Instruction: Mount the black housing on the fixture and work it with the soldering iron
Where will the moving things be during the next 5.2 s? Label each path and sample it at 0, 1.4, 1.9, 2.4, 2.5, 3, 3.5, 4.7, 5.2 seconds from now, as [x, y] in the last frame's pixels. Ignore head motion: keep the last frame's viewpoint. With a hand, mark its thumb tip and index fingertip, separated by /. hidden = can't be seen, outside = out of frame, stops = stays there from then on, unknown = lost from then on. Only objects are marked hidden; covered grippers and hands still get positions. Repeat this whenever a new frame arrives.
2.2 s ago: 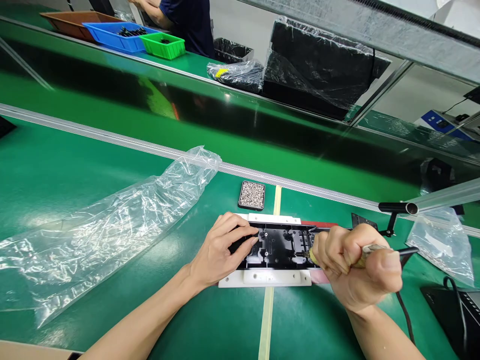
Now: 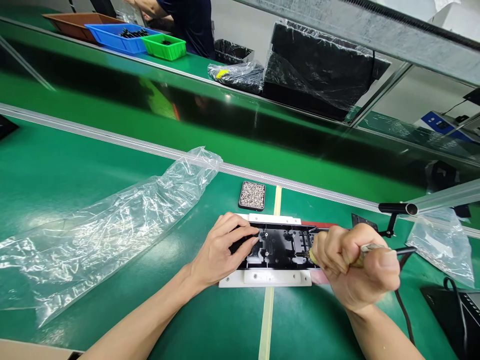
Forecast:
soldering iron with yellow handle: [339, 256] [356, 224] [349, 245] [341, 248] [341, 249] [340, 251] stops
right hand: [380, 246]/[352, 267] [415, 189]/[380, 222] [387, 216]/[363, 248] [375, 224]/[354, 256] [375, 224]/[356, 257] [386, 229]/[358, 259] [388, 228]/[359, 260] [388, 235]/[358, 263] [387, 237]/[358, 265]

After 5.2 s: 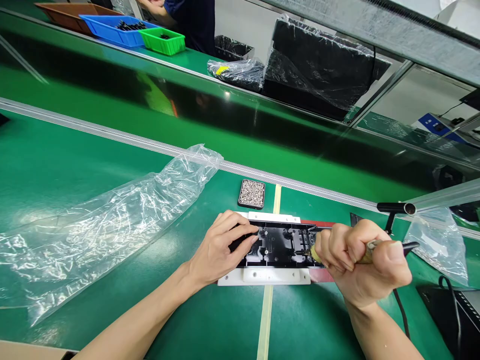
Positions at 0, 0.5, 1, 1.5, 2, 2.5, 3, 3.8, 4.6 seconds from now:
soldering iron with yellow handle: [341, 253] [342, 253] [342, 252] [341, 252] [357, 230] [340, 226] [331, 225] [335, 224] [331, 224]
right hand: [391, 236]/[360, 264] [389, 236]/[359, 264] [390, 236]/[358, 263] [379, 242]/[360, 269] [419, 198]/[382, 235] [377, 193]/[355, 226] [367, 193]/[345, 225] stops

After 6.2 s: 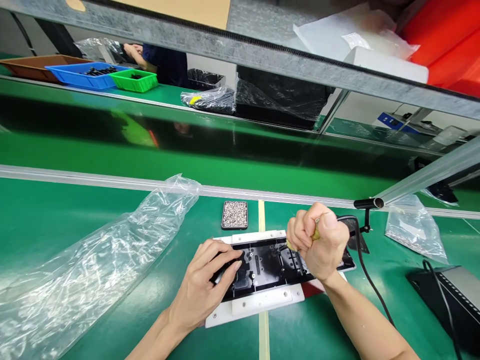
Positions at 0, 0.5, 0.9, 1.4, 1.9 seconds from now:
soldering iron with yellow handle: [301, 238] [314, 235] [314, 237] [300, 240] [299, 240]
right hand: [321, 208]/[311, 236] [322, 213]/[308, 236] [320, 213]/[306, 235] [316, 209]/[310, 239] [312, 213]/[311, 238]

